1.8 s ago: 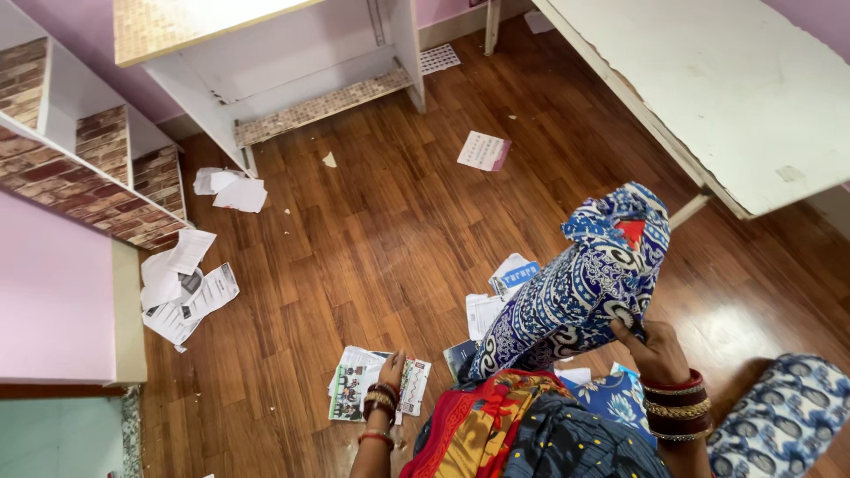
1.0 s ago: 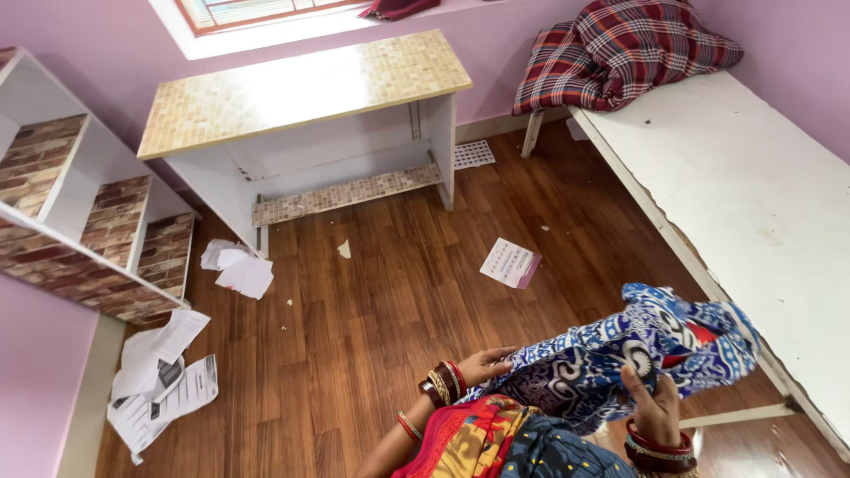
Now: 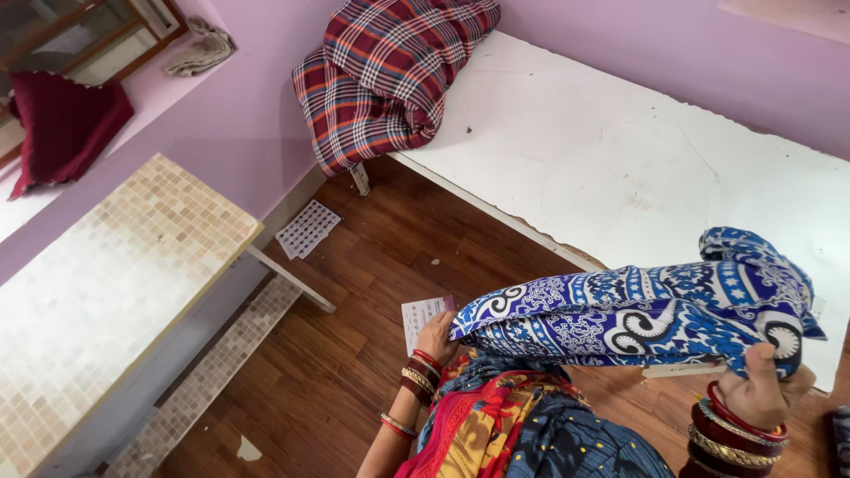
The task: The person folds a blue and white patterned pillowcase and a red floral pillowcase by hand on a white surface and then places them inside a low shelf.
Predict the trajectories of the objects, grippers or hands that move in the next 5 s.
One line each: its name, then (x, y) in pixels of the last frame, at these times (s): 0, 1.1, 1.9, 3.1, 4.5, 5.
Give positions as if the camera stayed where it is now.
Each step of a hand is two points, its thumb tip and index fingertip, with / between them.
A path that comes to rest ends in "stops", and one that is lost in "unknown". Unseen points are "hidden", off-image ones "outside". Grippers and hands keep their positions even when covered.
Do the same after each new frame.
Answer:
blue and white patterned pillowcase: (637, 316) (537, 121) (537, 113) (542, 111) (534, 106) (529, 105)
left hand: (459, 334)/(457, 316) (450, 146)/(439, 138) (502, 157)/(490, 141) (498, 114)/(489, 102) (474, 160)/(450, 153) (485, 144)/(460, 133)
right hand: (758, 343)/(743, 339) (635, 196)/(646, 200) (554, 124)/(562, 111) (559, 132)/(565, 121) stops

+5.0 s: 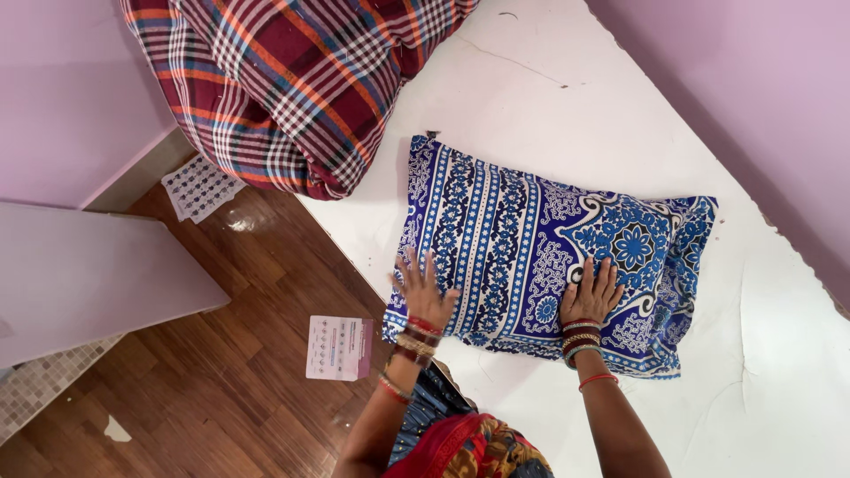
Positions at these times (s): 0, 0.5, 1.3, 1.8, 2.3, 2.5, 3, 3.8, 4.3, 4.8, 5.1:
left hand: (458, 291)/(425, 253) (497, 263)/(488, 230) (487, 261)/(474, 228) (478, 256)/(467, 224) (469, 257)/(458, 224) (467, 254)/(457, 222) (466, 252)/(456, 220) (465, 256)/(453, 223) (466, 256)/(456, 225) stops
right hand: (575, 284)/(590, 259) (569, 260)/(598, 237) (529, 217)/(533, 188) (591, 215)/(605, 196) (661, 256)/(690, 261) (623, 262)/(651, 246) (586, 310)/(613, 295) (591, 326)/(614, 313) (415, 383)/(410, 358) (429, 356)/(433, 324) (516, 302)/(525, 280)

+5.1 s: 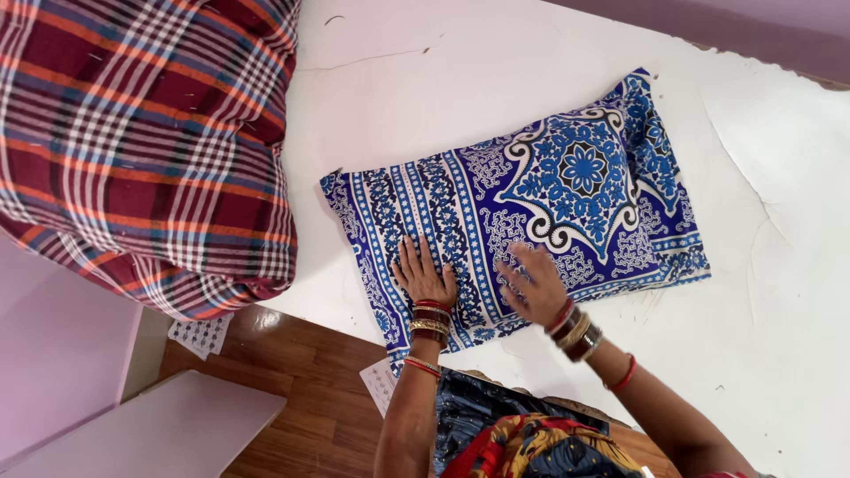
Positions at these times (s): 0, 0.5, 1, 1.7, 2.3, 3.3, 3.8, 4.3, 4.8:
left hand: (444, 262)/(420, 237) (488, 250)/(462, 220) (389, 304)/(358, 295) (382, 329)/(355, 320) (421, 204)/(404, 181) (422, 258)/(391, 237) (420, 306)/(376, 295) (399, 329)/(355, 315) (454, 239)/(439, 208)
right hand: (506, 286)/(502, 263) (527, 222)/(529, 193) (526, 220)/(529, 192) (522, 220)/(526, 191) (527, 221)/(527, 191) (529, 215)/(529, 185) (529, 219)/(530, 190) (528, 220)/(529, 191) (516, 230)/(511, 204)

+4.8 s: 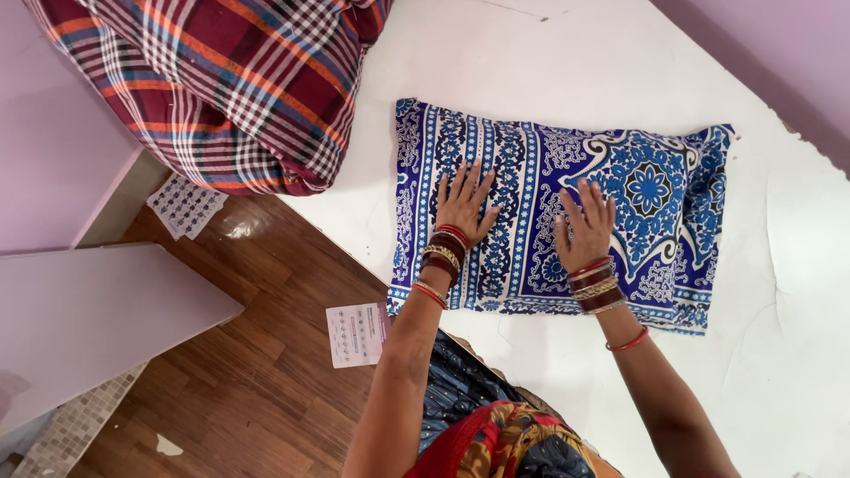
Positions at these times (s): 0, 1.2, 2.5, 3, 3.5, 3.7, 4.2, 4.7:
left hand: (495, 205)/(490, 170) (472, 201)/(473, 173) (472, 195)/(472, 169) stops
right hand: (559, 216)/(564, 189) (520, 267)/(541, 239) (600, 238)/(625, 214) (605, 192)/(624, 165) (628, 148)/(646, 131) (629, 154)/(636, 140) (573, 156)/(576, 137) (500, 199)/(513, 164)

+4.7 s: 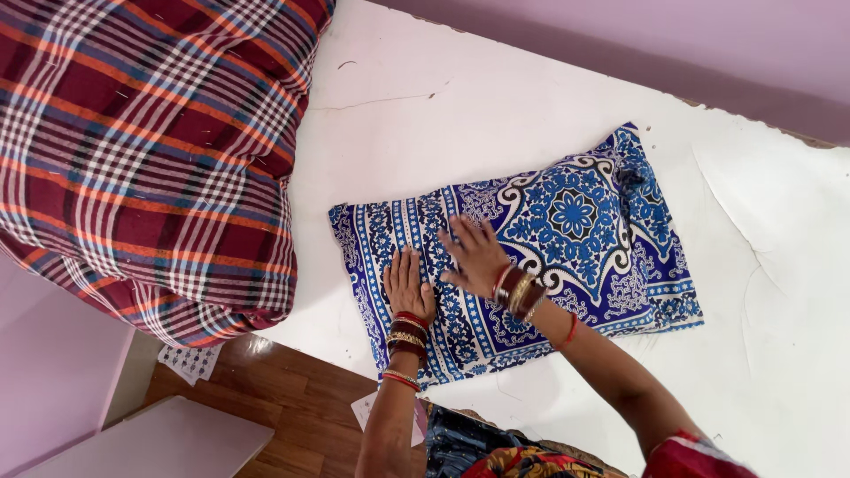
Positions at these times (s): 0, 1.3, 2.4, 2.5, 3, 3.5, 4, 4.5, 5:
blue and white patterned pillowcase: (518, 262) (508, 263) (490, 279) (490, 290) (492, 332) (505, 322) (488, 311) (481, 320) (485, 313)
left hand: (423, 280)/(414, 251) (425, 281)/(413, 254) (430, 281)/(419, 250) (430, 282)/(421, 250) (408, 285)/(393, 254) (391, 294)/(366, 264) (386, 294)/(354, 273) stops
right hand: (446, 273)/(447, 235) (667, 251)/(682, 253) (590, 300)/(599, 308) (586, 314)/(599, 320) (617, 419)/(618, 427) (635, 409)/(636, 411) (566, 374)/(592, 363) (601, 325)/(622, 312) (619, 356)/(634, 346)

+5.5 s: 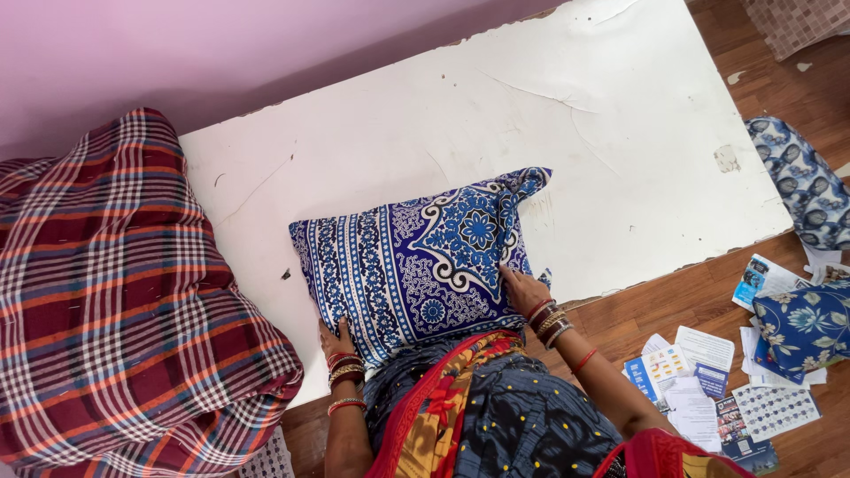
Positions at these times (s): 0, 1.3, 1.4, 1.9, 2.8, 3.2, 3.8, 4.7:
blue and white patterned pillowcase: (414, 266) (429, 268) (429, 269) (428, 265) (425, 257) (446, 263) (452, 266) (397, 288)
red floral pillow: hidden (509, 233) (510, 234) (526, 269) (550, 240) (575, 243) (566, 257) (546, 289)
left hand: (343, 310)/(315, 315) (335, 315)/(313, 318) (337, 315)/(314, 318) (320, 330)/(331, 341) (316, 357)/(324, 367) (322, 348)/(328, 364) (374, 248)/(348, 236) (451, 203)/(432, 191)
right hand: (505, 283)/(502, 265) (495, 257)/(490, 244) (497, 265)/(501, 245) (522, 280)/(515, 290) (540, 239)/(540, 256) (573, 239)/(588, 254) (542, 211)/(539, 217) (479, 269)/(468, 254)

